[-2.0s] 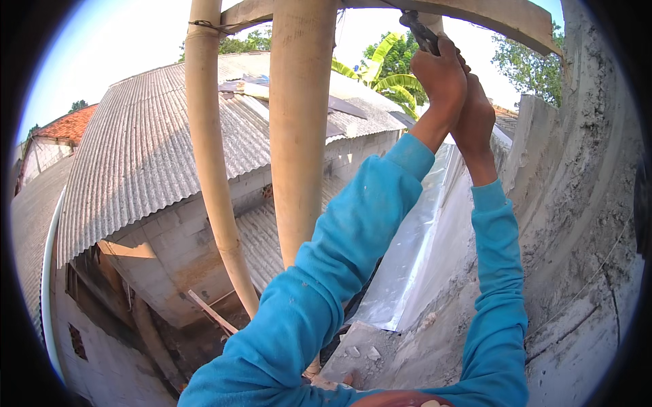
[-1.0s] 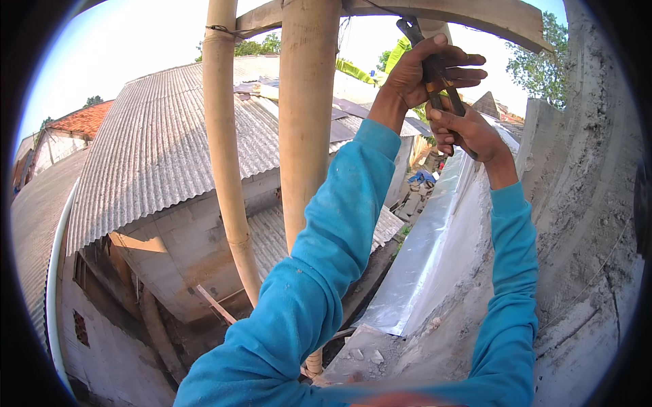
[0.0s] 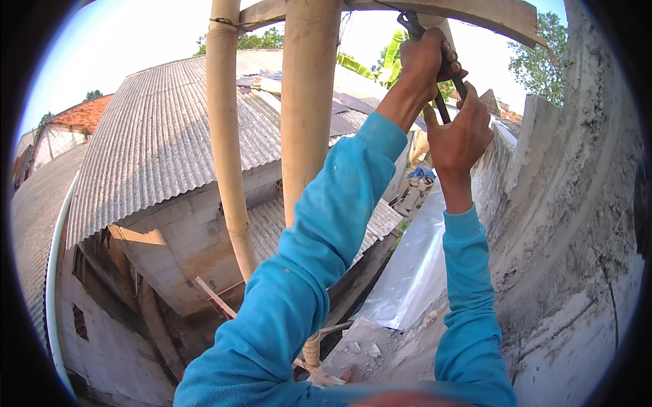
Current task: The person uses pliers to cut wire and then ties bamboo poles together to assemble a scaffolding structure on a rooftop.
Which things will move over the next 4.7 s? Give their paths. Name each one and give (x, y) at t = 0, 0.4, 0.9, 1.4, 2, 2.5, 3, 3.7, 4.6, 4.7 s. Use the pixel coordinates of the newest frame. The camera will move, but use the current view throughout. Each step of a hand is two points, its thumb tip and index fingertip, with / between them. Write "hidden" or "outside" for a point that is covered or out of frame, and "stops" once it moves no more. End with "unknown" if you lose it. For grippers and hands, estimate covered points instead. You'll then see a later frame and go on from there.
long-handled metal pliers: (433, 59) (443, 53) (434, 60) (435, 68) (471, 89) (430, 64) (424, 71) (393, 200) (387, 264) (383, 268)
left hand: (440, 36)/(443, 48) (441, 26)/(449, 40) (434, 35)/(442, 52) (436, 39)/(426, 43) (428, 25)/(432, 33) (430, 35)/(427, 54) (414, 54)/(376, 38) outside unknown
right hand: (432, 109)/(468, 87) (465, 98)/(476, 80) (432, 116)/(447, 100) (430, 113)/(435, 89) (459, 100)/(455, 78) (424, 108)/(428, 108) (418, 107)/(440, 87) (376, 227)/(393, 201) (368, 282)/(377, 261) (364, 285)/(373, 265)

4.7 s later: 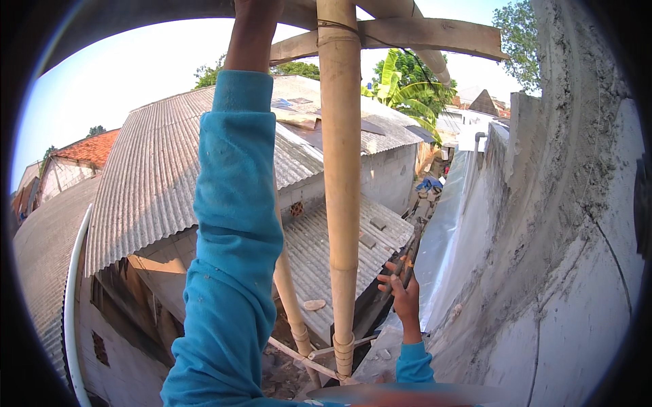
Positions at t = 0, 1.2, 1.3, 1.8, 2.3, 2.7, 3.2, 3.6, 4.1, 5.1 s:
long-handled metal pliers: (410, 259) (334, 313) (310, 330) (290, 403) outside outside outside outside outside (259, 404)
bundle of thin rusty tie wires: hidden hidden hidden hidden hidden (386, 392) (386, 392) (386, 392) (395, 380) (251, 363)
left hand: outside (288, 364)/(283, 359) (293, 378)/(287, 376) (285, 399)/(295, 398) outside outside outside outside outside (251, 389)/(267, 387)
right hand: (395, 276)/(400, 259) (324, 329)/(325, 315) (310, 346)/(310, 331) (304, 399)/(281, 395) (320, 393)/(322, 386) outside outside outside (387, 391)/(383, 393) (276, 358)/(268, 365)

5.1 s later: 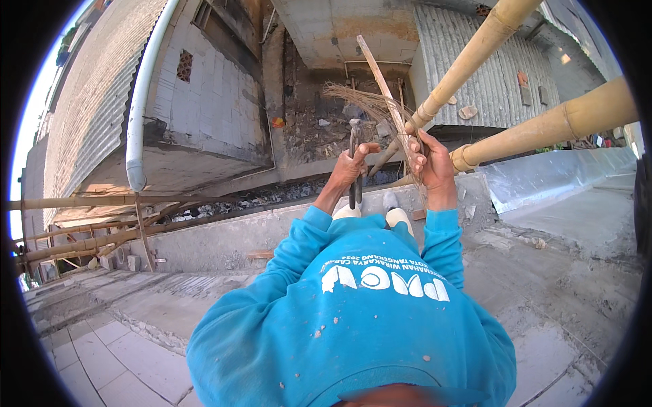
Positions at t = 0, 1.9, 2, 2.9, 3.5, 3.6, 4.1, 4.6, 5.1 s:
long-handled metal pliers: (354, 163) (300, 209) (300, 209) (285, 224) (276, 223) (272, 227) (248, 266) (260, 270) (250, 282)
bundle of thin rusty tie wires: (389, 114) (288, 176) (287, 176) (266, 178) (241, 234) (236, 234) (228, 252) (259, 286) (251, 243)
left hand: (364, 144)/(375, 148) (301, 193)/(295, 181) (304, 191)/(298, 179) (266, 203)/(279, 196) (249, 212)/(263, 204) (253, 212)/(264, 210) (229, 248)/(235, 256) (233, 264)/(244, 268) (226, 269)/(231, 266)
right hand: (423, 129)/(407, 128) (319, 173)/(319, 176) (318, 176)/(319, 180) (296, 153)/(297, 161) (268, 231)/(274, 231) (267, 232)/(274, 232) (251, 232)/(258, 235) (258, 254)/(265, 255) (246, 168)/(243, 178)

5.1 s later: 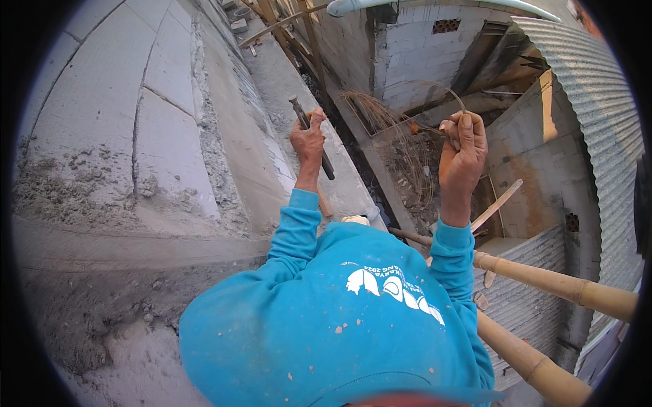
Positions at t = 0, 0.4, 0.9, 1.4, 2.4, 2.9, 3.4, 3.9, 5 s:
long-handled metal pliers: (311, 138) (360, 118) (363, 106) (319, 79) (281, 69) (298, 77) (316, 99) (301, 100) (331, 94)
bundle of thin rusty tie wires: (402, 132) (395, 102) (371, 76) (321, 59) (291, 70) (314, 71) (333, 74) (308, 81) (333, 68)
thin strand of tie wire: hidden hidden hidden (412, 108) (405, 132) (448, 135) (479, 135) (440, 165) (471, 144)
left hand: (321, 111)/(321, 117) (353, 90)/(364, 96) (370, 76)/(377, 76) (321, 53)/(324, 60) (276, 25)/(289, 39) (299, 27)/(305, 40) (328, 59)/(331, 59) (255, 59)/(291, 62) (325, 48)/(342, 49)
right hand: (468, 120)/(456, 118) (479, 127)/(464, 122) (477, 119)/(466, 124) (429, 118)/(426, 131) (426, 149)/(425, 152) (461, 153)/(457, 159) (484, 147)/(477, 155) (449, 175)/(448, 179) (471, 167)/(465, 176)

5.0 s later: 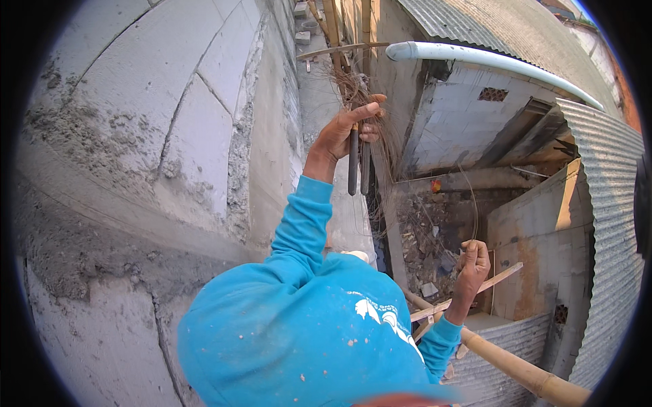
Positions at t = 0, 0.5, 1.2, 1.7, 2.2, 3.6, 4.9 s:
long-handled metal pliers: (360, 140) (343, 142) (347, 149) (351, 160) (320, 156) (309, 128) (343, 171)
bundle of thin rusty tie wires: (369, 117) (359, 126) (359, 125) (362, 130) (329, 132) (323, 94) (360, 148)
thin strand of tie wire: (475, 222) (455, 243) (465, 234) (474, 219) (452, 236) (424, 188) (437, 205)
left hand: (367, 97)/(382, 101) (343, 89)/(369, 109) (328, 99)/(361, 107) (346, 106)/(361, 122) (298, 103)/(325, 114) (300, 79)/(316, 85) (341, 114)/(363, 139)
right hand: (468, 244)/(460, 250) (460, 262)/(454, 266) (468, 253)/(461, 259) (472, 240)/(466, 245) (455, 250)/(449, 256) (432, 206)/(427, 209) (440, 225)/(440, 215)

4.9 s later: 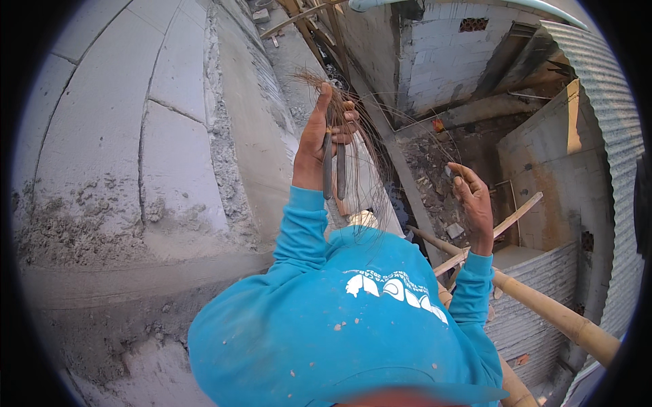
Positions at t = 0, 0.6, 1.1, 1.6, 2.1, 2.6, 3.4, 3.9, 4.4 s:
long-handled metal pliers: (334, 148) (330, 138) (337, 135) (345, 156) (351, 156) (354, 168) (333, 190) (337, 195) hidden
bundle of thin rusty tie wires: (346, 117) (334, 121) (347, 108) (356, 124) (359, 128) (360, 155) (335, 184) (346, 184) (346, 184)
thin strand of tie wire: (446, 159) (399, 206) (438, 163) (457, 175) (439, 198) (427, 205) (382, 192) (387, 201) (366, 207)
left hand: (314, 86)/(347, 106) (310, 101)/(322, 110) (320, 88)/(349, 100) (326, 113)/(360, 105) (315, 112)/(362, 112) (323, 124)/(358, 137) (334, 172)/(324, 183) (334, 193)/(327, 194) (346, 181)/(337, 186)
right hand: (454, 181)/(451, 168) (414, 221)/(408, 218) (443, 185)/(437, 181) (467, 187)/(458, 188) (450, 205)/(446, 208) (426, 215)/(424, 218) (384, 189)/(383, 195) (389, 198)/(387, 202) (368, 204)/(368, 209)

